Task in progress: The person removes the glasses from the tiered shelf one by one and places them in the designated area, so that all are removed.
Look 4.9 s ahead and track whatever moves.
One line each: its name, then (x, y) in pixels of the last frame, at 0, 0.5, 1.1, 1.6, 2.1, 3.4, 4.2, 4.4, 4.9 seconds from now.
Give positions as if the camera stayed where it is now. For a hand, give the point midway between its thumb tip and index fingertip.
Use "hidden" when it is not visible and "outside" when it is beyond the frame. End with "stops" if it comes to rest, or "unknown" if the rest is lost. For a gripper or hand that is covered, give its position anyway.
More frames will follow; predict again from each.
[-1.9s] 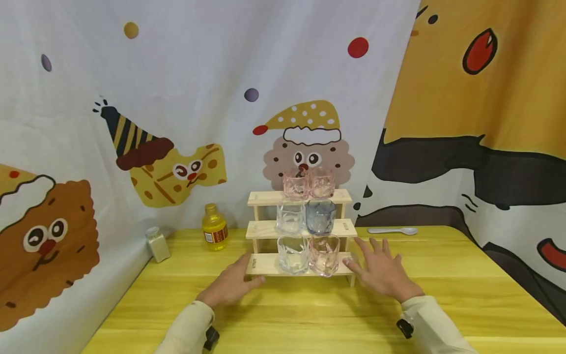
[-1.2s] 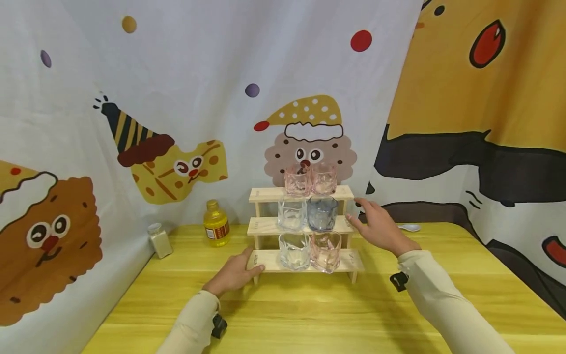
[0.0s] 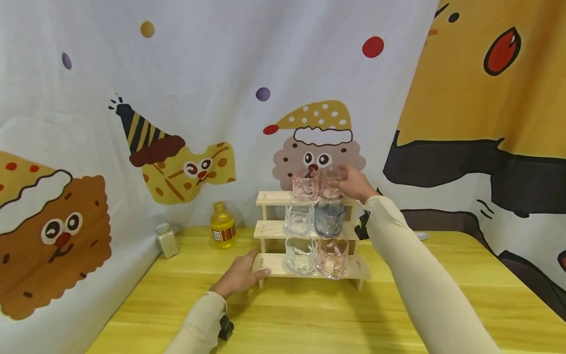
pink glass: (332, 185) (332, 184) (339, 185) (362, 193) (384, 202) (377, 243) stops
right hand: (336, 174) (332, 172) (341, 173) (364, 179) (385, 191) (379, 235) (378, 233) (379, 231) (359, 196)

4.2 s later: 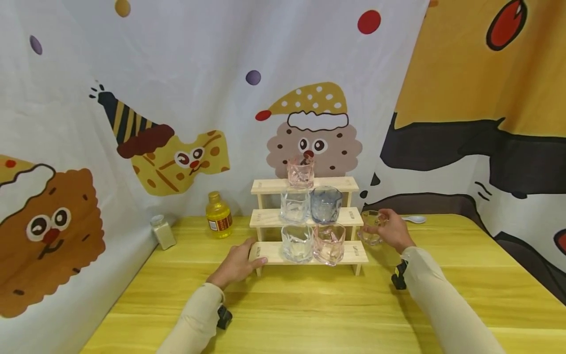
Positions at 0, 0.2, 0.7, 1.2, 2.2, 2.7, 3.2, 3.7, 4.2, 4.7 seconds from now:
pink glass: (301, 173) (301, 173) (301, 173) (301, 173) (299, 172) (300, 171) (313, 167) (348, 180) (385, 203) (395, 227)
right hand: (374, 220) (376, 218) (356, 183) (319, 164) (299, 162) (300, 160) (313, 157) (344, 168) (379, 194) (391, 221)

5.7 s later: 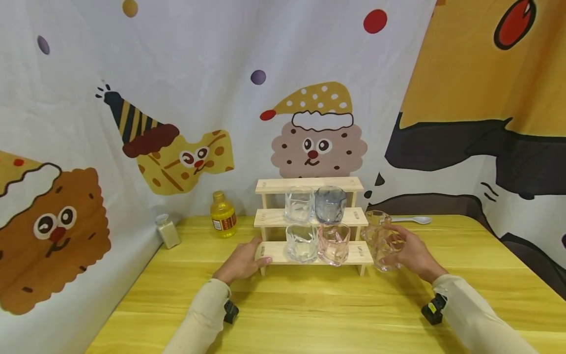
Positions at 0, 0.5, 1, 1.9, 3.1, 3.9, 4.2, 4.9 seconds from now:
blue-gray glass: (331, 205) (331, 205) (331, 205) (331, 205) (333, 204) (356, 206) (371, 218) (411, 257)
right hand: (384, 245) (383, 241) (388, 235) (342, 199) (333, 198) (354, 197) (369, 209) (408, 248)

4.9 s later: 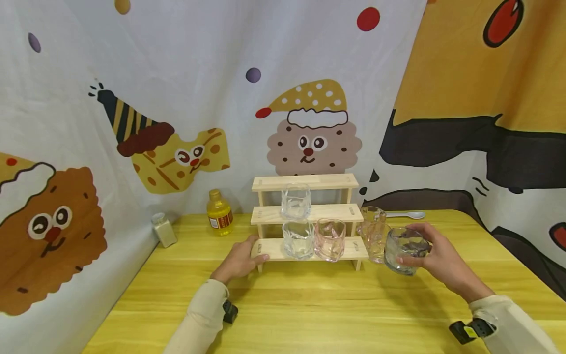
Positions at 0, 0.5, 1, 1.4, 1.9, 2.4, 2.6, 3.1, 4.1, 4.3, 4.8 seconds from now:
blue-gray glass: (405, 251) (399, 271) (395, 270) (394, 269) (394, 267) (402, 265) stops
right hand: (403, 243) (395, 264) (393, 265) (395, 261) (396, 259) (389, 225) (382, 212) (345, 199) (299, 191) stops

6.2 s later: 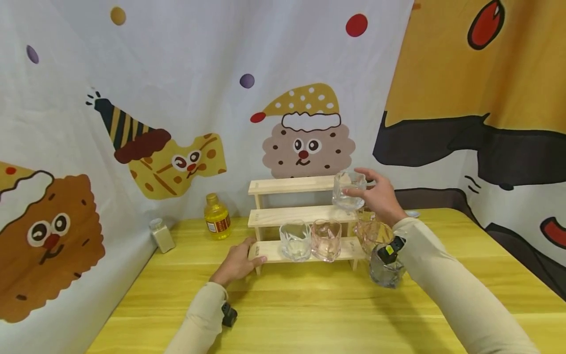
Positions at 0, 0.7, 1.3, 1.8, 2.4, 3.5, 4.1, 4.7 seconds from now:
clear glass: (349, 191) (392, 196) (403, 215) (398, 224) (396, 222) stops
right hand: (352, 177) (397, 184) (410, 205) (404, 213) (401, 213) (361, 216) (332, 231) (330, 230)

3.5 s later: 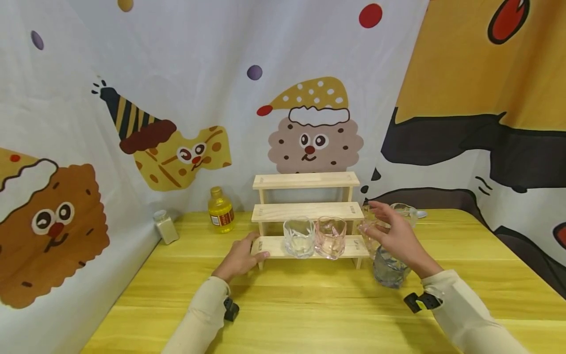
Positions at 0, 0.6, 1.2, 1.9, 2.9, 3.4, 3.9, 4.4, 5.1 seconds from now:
pink glass: (331, 238) (330, 238) (331, 238) (338, 239) (409, 228) (431, 230) (422, 240) (414, 243) (411, 241)
right hand: (367, 215) (336, 230) (335, 228) (342, 228) (418, 217) (439, 218) (428, 230) (420, 234) (420, 232)

